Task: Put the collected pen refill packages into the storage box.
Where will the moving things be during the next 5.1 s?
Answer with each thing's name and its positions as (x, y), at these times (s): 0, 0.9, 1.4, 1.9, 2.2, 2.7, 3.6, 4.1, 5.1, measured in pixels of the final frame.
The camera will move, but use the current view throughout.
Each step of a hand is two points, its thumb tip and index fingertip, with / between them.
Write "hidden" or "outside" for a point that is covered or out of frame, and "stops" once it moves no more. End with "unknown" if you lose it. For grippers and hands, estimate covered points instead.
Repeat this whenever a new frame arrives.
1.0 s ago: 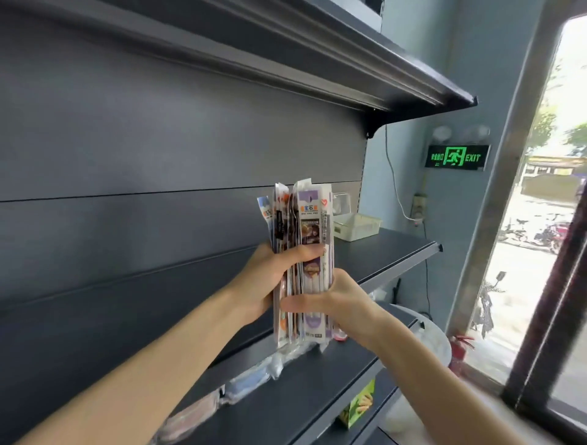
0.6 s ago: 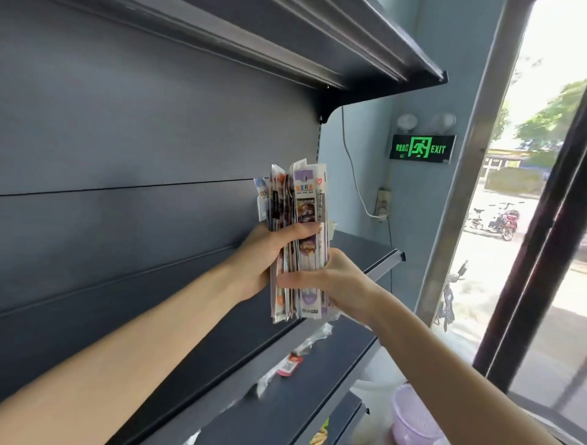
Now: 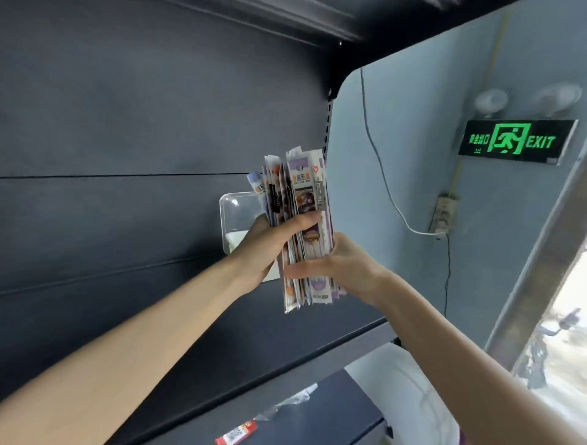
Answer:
bundle of pen refill packages: (301, 229) (293, 224) (291, 236) (283, 241) (284, 240) (282, 240) (286, 236) stops
clear plastic box lid: (244, 217) (244, 217) (244, 217) (244, 217) (244, 217) (244, 217) (271, 205) (271, 239) (268, 239)
left hand: (318, 216)/(321, 204) (279, 198)/(250, 195) (272, 225)/(271, 226) (268, 233)/(266, 247) (272, 248)/(274, 253) (270, 238)/(267, 233) (230, 189)/(240, 203) (257, 242)/(245, 230) (261, 230)/(249, 226)
right hand: (284, 273)/(282, 252) (302, 247)/(283, 237) (287, 229)/(275, 234) (287, 244)/(268, 234) (289, 245)/(274, 241) (289, 242)/(276, 232) (309, 195)/(307, 196) (307, 236)/(303, 228) (293, 235)/(288, 218)

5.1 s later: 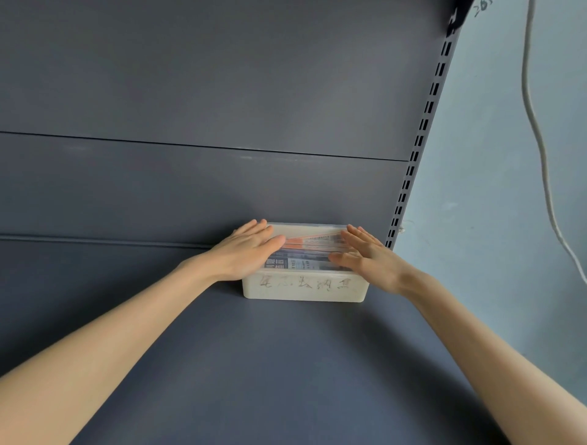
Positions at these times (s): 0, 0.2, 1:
left hand: (281, 237)/(277, 225) (283, 232)/(282, 223) (280, 222)/(288, 223)

